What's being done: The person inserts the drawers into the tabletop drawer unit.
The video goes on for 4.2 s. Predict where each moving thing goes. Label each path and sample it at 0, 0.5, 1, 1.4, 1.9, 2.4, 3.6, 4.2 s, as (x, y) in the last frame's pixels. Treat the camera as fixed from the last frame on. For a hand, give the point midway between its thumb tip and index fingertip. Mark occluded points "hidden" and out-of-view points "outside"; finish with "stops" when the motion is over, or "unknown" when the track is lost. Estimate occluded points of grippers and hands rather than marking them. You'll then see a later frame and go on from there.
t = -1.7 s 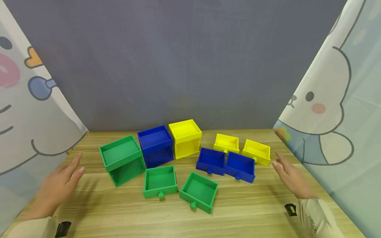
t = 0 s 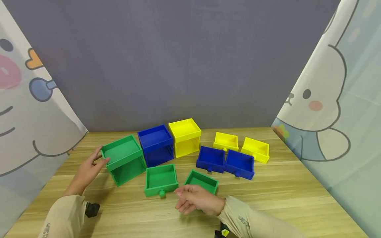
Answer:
green plastic drawer: (161, 180) (161, 180) (161, 180) (161, 180) (161, 179) (161, 179) (148, 182) (140, 184)
right hand: (174, 199) (166, 206) (161, 200) (158, 197) (156, 196) (158, 194) (147, 196) (140, 199)

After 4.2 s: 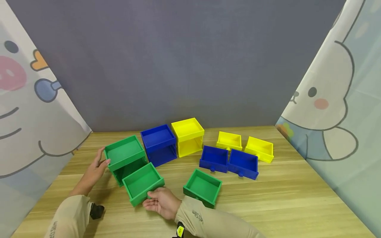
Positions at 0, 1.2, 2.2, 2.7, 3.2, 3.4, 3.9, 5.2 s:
green plastic drawer: (143, 184) (138, 183) (136, 180) (136, 178) (136, 177) (136, 178) (135, 176) (133, 173)
right hand: (143, 198) (136, 199) (134, 194) (132, 192) (135, 192) (135, 192) (135, 191) (133, 183)

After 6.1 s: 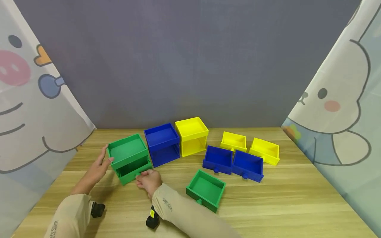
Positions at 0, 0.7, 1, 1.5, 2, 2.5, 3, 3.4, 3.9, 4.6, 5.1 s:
green plastic drawer: (206, 190) (206, 190) (206, 190) (206, 190) (206, 190) (213, 187) (218, 184) stops
right hand: (133, 179) (131, 178) (132, 194) (150, 210) (162, 218) (179, 211) (205, 216) (218, 215) (223, 207) (220, 208) (219, 208)

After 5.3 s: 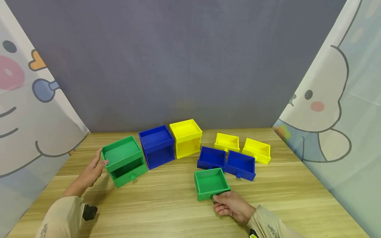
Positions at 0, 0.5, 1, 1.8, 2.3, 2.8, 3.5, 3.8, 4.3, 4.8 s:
green plastic drawer: (212, 184) (207, 185) (203, 182) (189, 181) (177, 177) (164, 173) (147, 175) (143, 173) stops
right hand: (213, 206) (209, 206) (205, 204) (192, 204) (180, 200) (166, 194) (149, 195) (144, 193) (141, 191) (141, 192)

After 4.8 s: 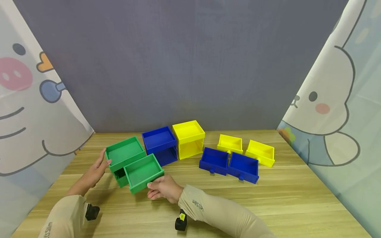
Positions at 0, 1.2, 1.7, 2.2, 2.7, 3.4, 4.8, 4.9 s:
green plastic drawer: (144, 173) (138, 176) (136, 178) (133, 176) (131, 173) (130, 170) stops
right hand: (143, 192) (137, 195) (134, 196) (132, 194) (129, 188) (129, 179) (126, 174) (126, 174)

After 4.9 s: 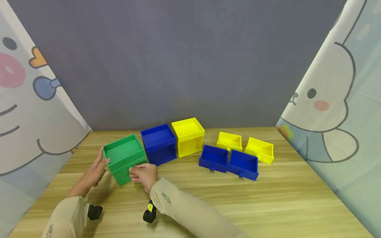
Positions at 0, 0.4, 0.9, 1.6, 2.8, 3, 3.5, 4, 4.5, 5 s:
left hand: (100, 153) (99, 153) (99, 154) (117, 142) (139, 140) (141, 141) stops
right hand: (126, 173) (125, 172) (128, 174) (192, 175) (238, 188) (239, 186) (240, 183) (241, 179) (242, 179) (245, 178)

